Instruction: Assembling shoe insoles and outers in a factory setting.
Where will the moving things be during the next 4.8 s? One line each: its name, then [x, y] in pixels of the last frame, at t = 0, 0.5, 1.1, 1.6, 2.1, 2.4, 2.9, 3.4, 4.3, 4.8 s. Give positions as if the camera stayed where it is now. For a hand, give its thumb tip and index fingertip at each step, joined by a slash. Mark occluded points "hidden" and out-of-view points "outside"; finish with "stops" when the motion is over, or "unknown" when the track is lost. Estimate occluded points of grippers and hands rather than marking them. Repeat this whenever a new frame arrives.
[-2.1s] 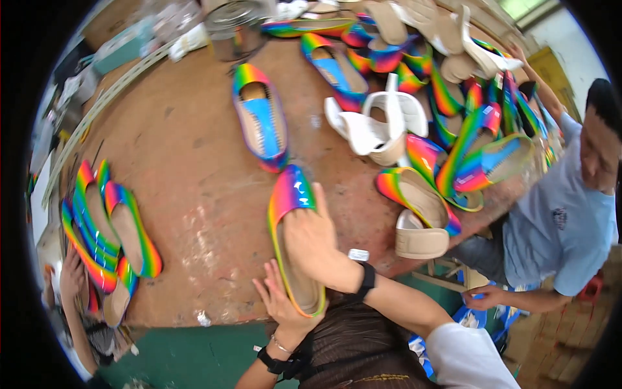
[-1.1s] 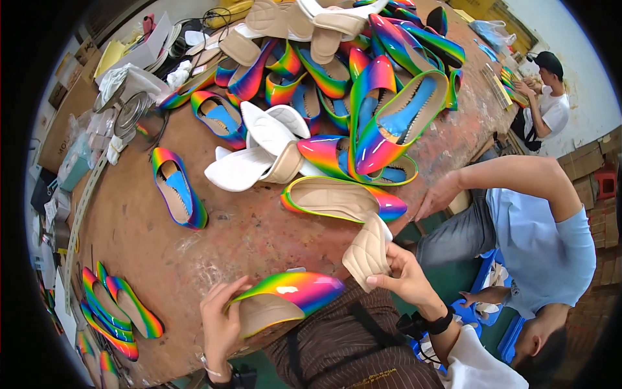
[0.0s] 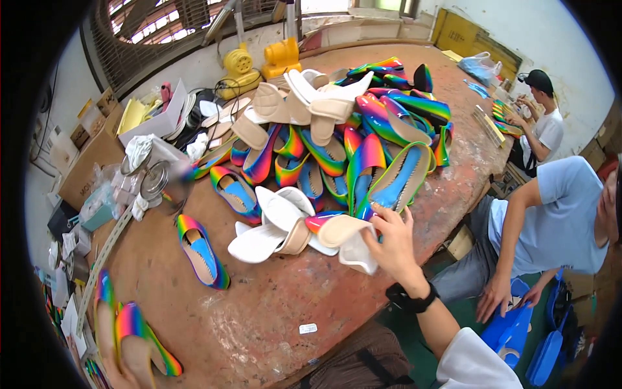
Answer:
rainbow flat shoe: [105, 311] [103, 332] [106, 337] stops
rainbow flat shoe: [397, 182] [370, 235] [275, 345] [258, 347] [258, 347] [258, 339] stops
beige quilted insole with white underside: [348, 239] [462, 226] [332, 290] [295, 331] [321, 311] [277, 334] [278, 341] [279, 340] [279, 339] [272, 338]
left hand: [128, 360]/[115, 342] [123, 337]/[105, 322] [246, 366]/[217, 347] [326, 379]/[311, 369] [300, 386]/[274, 372] [281, 374]/[212, 358] [283, 380]/[208, 369] unknown
right hand: [368, 230]/[376, 225] [421, 248]/[409, 236] [323, 299]/[302, 278] [295, 306]/[276, 309] [318, 292]/[301, 273] [277, 358]/[261, 348] [268, 376]/[252, 367] [268, 371]/[255, 364] [266, 369]/[259, 363] [262, 378]/[245, 373]

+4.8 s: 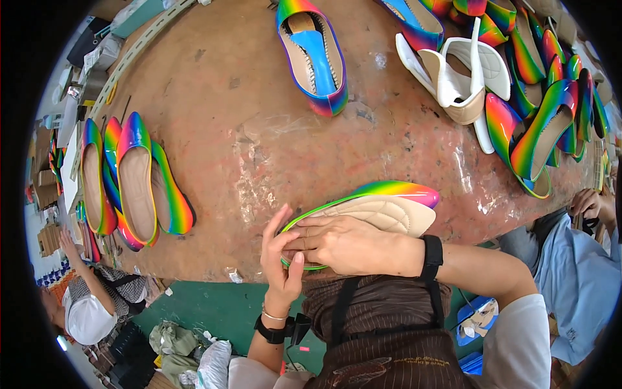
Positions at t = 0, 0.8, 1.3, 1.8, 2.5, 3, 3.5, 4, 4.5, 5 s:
rainbow flat shoe: [357, 216] [374, 202] [374, 193] [376, 190] [374, 192] [378, 181] [374, 186] [378, 179] stops
beige quilted insole with white underside: [363, 221] [375, 202] [377, 197] [378, 193] [374, 192] [379, 184] [375, 193] [377, 193] [375, 198] [379, 191]
left hand: [306, 258]/[293, 229] [367, 229]/[341, 209] [360, 202]/[335, 208] [379, 225]/[337, 198] [364, 212]/[334, 202] [359, 184]/[343, 187] [396, 257]/[338, 209] [395, 247]/[338, 210] stops
right hand: [314, 271]/[292, 256] [367, 247]/[408, 187] [370, 210]/[408, 191] [392, 180]/[414, 172] [387, 189]/[419, 143] [378, 178]/[415, 170] [386, 178]/[399, 147] [375, 227]/[367, 187] [390, 203]/[371, 171] [372, 219]/[367, 180]

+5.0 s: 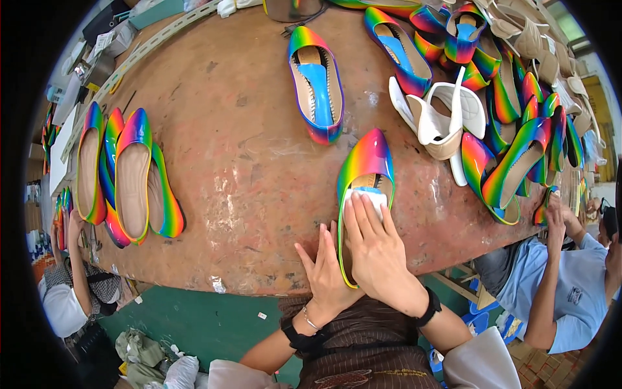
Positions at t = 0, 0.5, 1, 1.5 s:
rainbow flat shoe: [364, 206] [363, 205] [363, 202] [327, 215]
beige quilted insole with white underside: [363, 214] [357, 223] [359, 219] [320, 228]
left hand: [375, 267]/[325, 228] [375, 264]/[324, 227] [371, 263]/[334, 226] [312, 276]/[285, 258]
right hand: [355, 239]/[353, 204] [364, 209]/[372, 171] [350, 201]/[362, 174] [418, 212]/[422, 194]

